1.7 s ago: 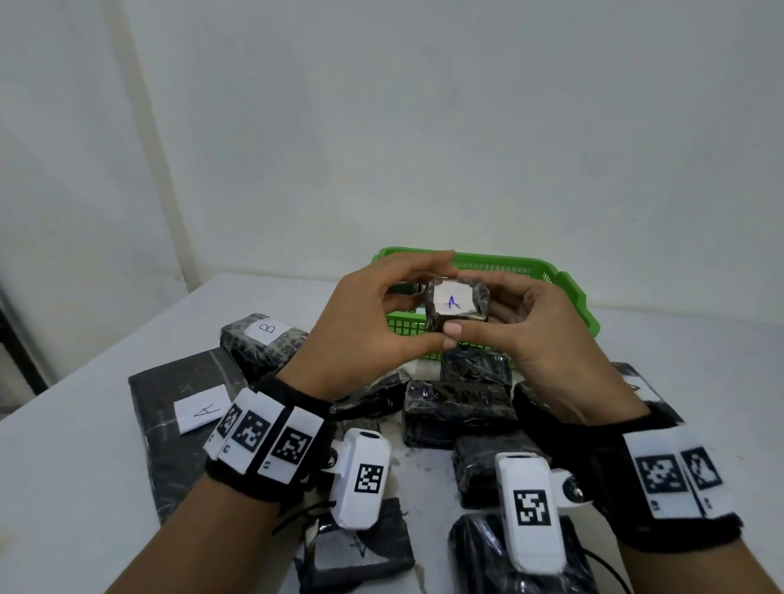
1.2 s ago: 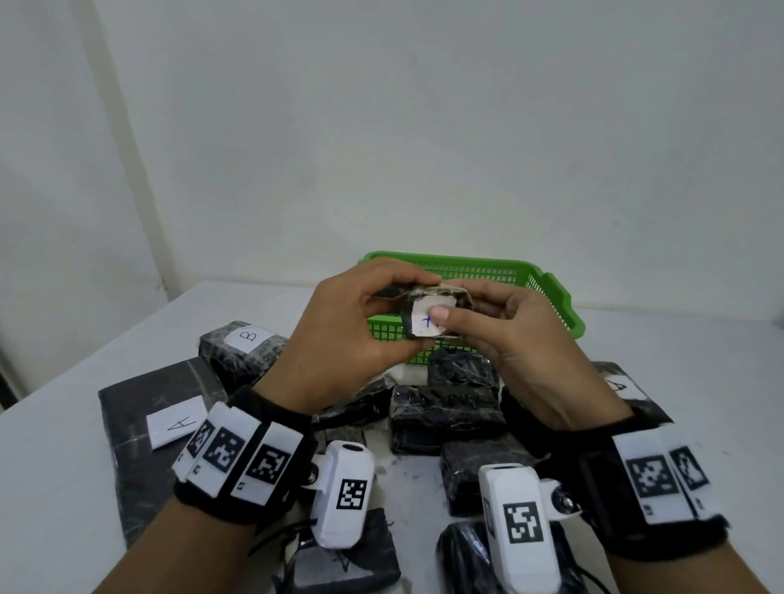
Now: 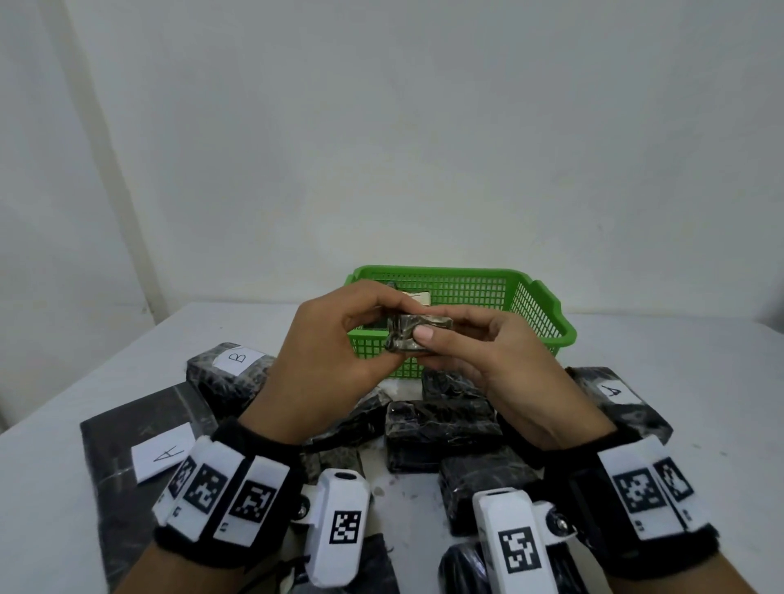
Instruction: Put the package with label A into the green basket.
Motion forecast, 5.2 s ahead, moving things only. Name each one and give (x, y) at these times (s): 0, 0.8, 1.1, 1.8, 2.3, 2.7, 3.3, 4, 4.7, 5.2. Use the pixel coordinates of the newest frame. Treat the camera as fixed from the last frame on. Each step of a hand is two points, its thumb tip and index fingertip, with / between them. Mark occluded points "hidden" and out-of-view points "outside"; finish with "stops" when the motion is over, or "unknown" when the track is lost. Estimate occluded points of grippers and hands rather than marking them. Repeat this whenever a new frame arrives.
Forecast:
small wrapped package with blue A label: (418, 333) (418, 321) (416, 327) (423, 332) (419, 327) (423, 333) (422, 342) (425, 332) (420, 326) (413, 317)
left hand: (409, 350)/(420, 310) (426, 355)/(414, 284) (424, 362)/(412, 296) (426, 358)/(425, 305) (433, 351)/(432, 286) (431, 353)/(420, 316) (430, 359)/(421, 329) (427, 358)/(421, 294) (419, 345)/(417, 310) (420, 339)/(411, 303)
right hand: (428, 336)/(419, 317) (439, 337)/(436, 297) (438, 329)/(422, 313) (429, 334)/(424, 317) (426, 340)/(435, 304) (433, 336)/(417, 316) (439, 345)/(426, 317) (440, 340)/(430, 319) (450, 331)/(433, 313) (438, 348)/(431, 309)

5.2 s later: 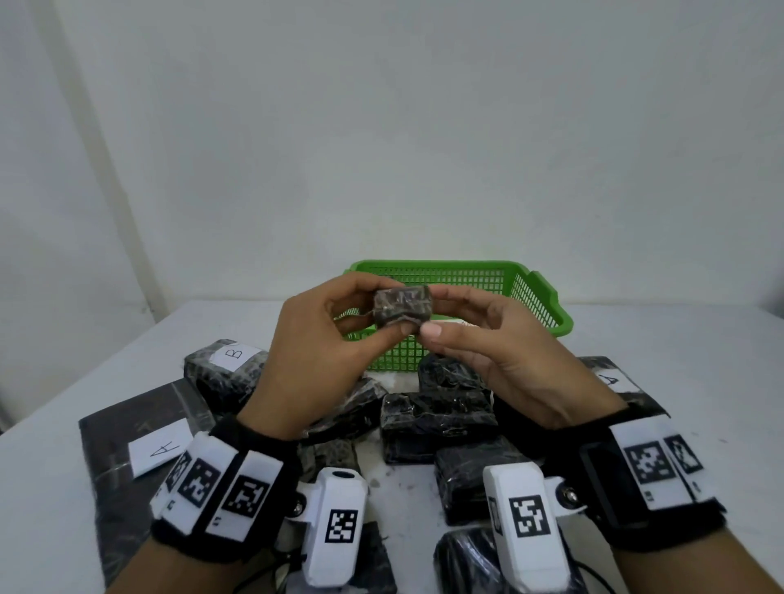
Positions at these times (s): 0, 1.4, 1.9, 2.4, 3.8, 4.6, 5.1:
small wrapped package with blue A label: (402, 306) (445, 276) (439, 296) stops
flat dark gray package with A label: (349, 568) (349, 568) (349, 568) (349, 568) (349, 568) (385, 395) (432, 316)
right hand: (428, 337)/(423, 299) (450, 274)/(457, 273) (436, 299)/(449, 299) (440, 263)/(458, 269) (351, 587)/(355, 460) (388, 439)/(389, 376) (434, 316)/(435, 288)

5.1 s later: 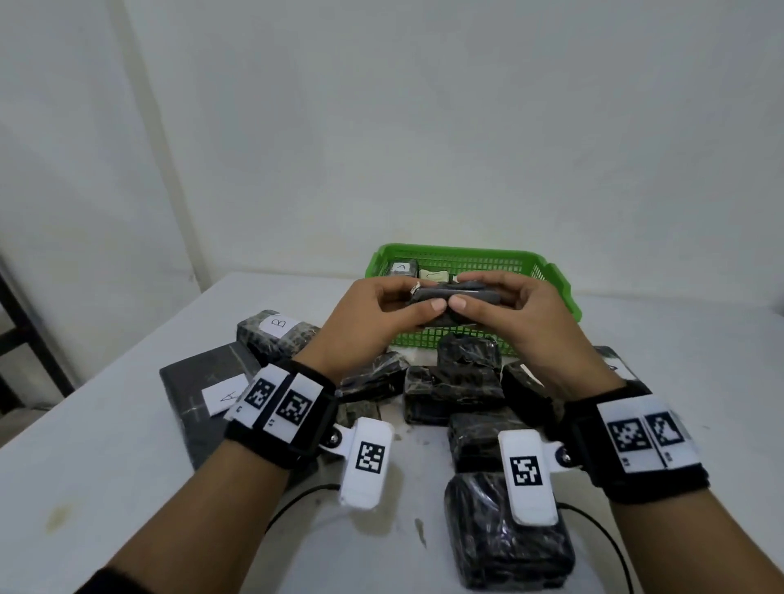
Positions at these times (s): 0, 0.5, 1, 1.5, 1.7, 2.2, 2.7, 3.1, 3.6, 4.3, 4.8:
flat dark gray package with A label: (454, 303) (453, 291) (454, 302) (458, 310) (463, 321) (457, 315) (459, 311) (462, 313) (454, 314) (455, 325) (450, 314)
left hand: (436, 307)/(440, 291) (437, 292)/(443, 280) (434, 306)/(441, 293) (440, 331)/(443, 296) (447, 343)/(454, 294) (437, 319)/(443, 291) (442, 327)/(445, 296) (447, 331)/(450, 292) (436, 309)/(440, 295) (443, 318)/(448, 290) (438, 313)/(438, 280)
right hand: (458, 304)/(459, 280) (474, 302)/(475, 282) (468, 311)/(473, 285) (471, 319)/(468, 291) (469, 321)/(466, 302) (464, 328)/(468, 305) (468, 332)/(474, 302) (473, 316)/(469, 304) (476, 318)/(470, 304) (470, 328)/(470, 304) (470, 321)/(475, 296)

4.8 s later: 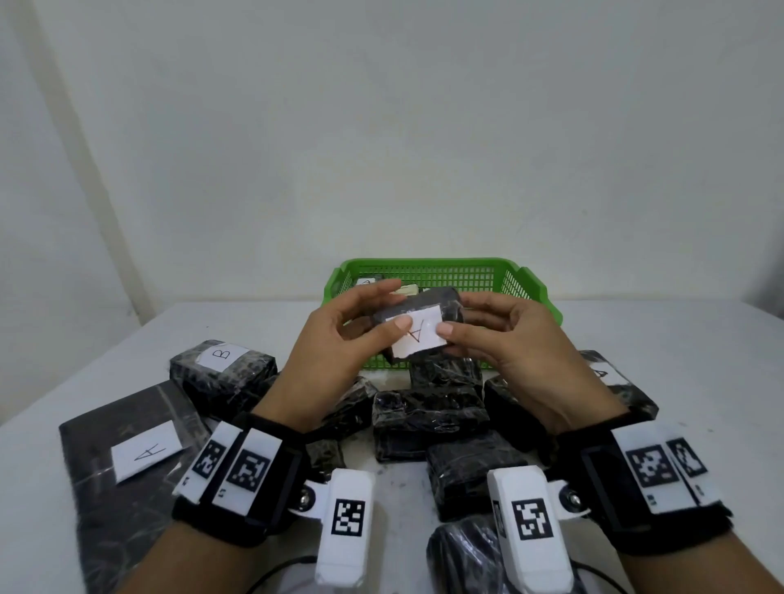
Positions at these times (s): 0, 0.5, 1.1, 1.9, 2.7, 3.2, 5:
flat dark gray package with A label: (418, 325) (422, 311) (420, 323) (414, 328) (430, 323) (422, 324) (465, 251)
left hand: (402, 324)/(401, 286) (407, 333)/(407, 290) (415, 333)/(417, 293) (412, 355)/(407, 292) (429, 333)/(420, 293) (415, 349)/(413, 296) (349, 273)/(343, 268)
right hand: (441, 332)/(445, 302) (456, 302)/(424, 307) (442, 325)/(433, 304) (450, 330)/(425, 319) (450, 330)/(438, 303) (444, 341)/(437, 297) (468, 252)/(474, 253)

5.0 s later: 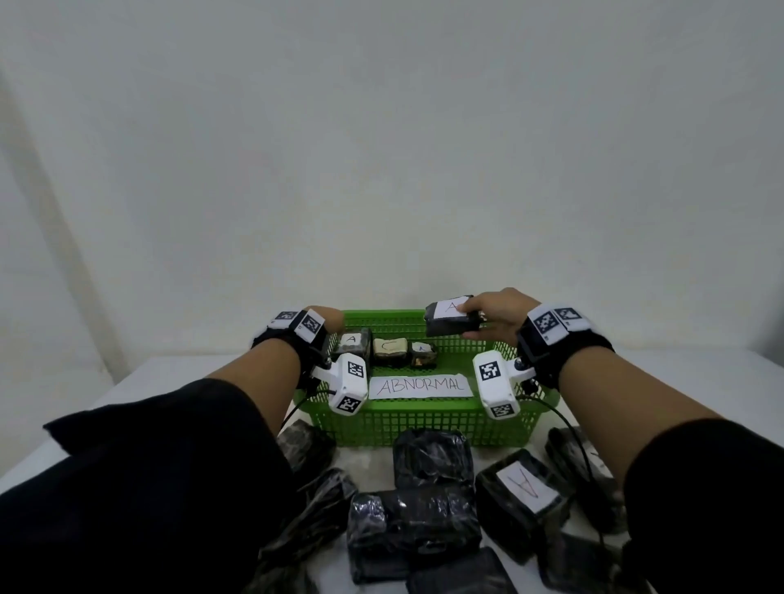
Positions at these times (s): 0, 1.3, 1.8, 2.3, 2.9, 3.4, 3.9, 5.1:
flat dark gray package with A label: (452, 317) (457, 347) stops
mottled wrapped package with red A label: (287, 584) (287, 584) (287, 584) (287, 584) (287, 584) (289, 574) (328, 441) (421, 391)
left hand: (332, 330)/(327, 323) (318, 354)/(321, 337) (380, 272)/(361, 258) (379, 320)/(356, 270) (286, 550)/(295, 469) outside (302, 492)/(312, 442) (399, 415)/(400, 387)
right hand: (456, 312)/(464, 312) (451, 334)/(471, 338) (442, 271)/(469, 245) (376, 367)/(418, 289) outside/(291, 498) outside/(286, 580) (316, 490)/(326, 427) (427, 409)/(430, 376)

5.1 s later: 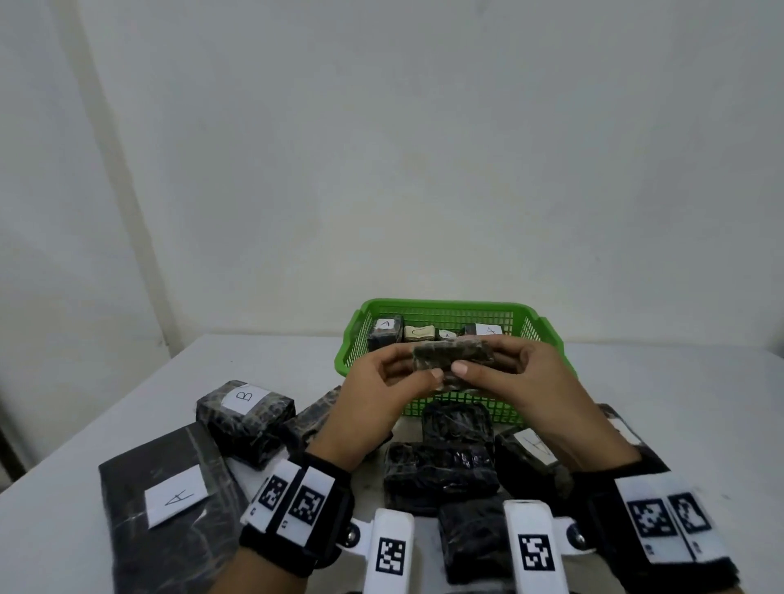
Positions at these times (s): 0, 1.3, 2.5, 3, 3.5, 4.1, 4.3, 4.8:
mottled wrapped package with red A label: (451, 360) (447, 372) (451, 366) (454, 378) (459, 372) (452, 386) (454, 387) (447, 375)
left hand: (434, 374)/(434, 353) (433, 403)/(425, 355) (434, 396)/(423, 347) (427, 388)/(430, 361) (433, 391)/(427, 355) (432, 392)/(432, 358) (438, 391)/(435, 361) (431, 408)/(419, 362)
right hand: (458, 367)/(461, 344) (455, 401)/(455, 360) (462, 391)/(464, 344) (467, 398)/(462, 364) (470, 398)/(469, 361) (472, 390)/(462, 357) (469, 394)/(464, 356) (480, 367)/(456, 356)

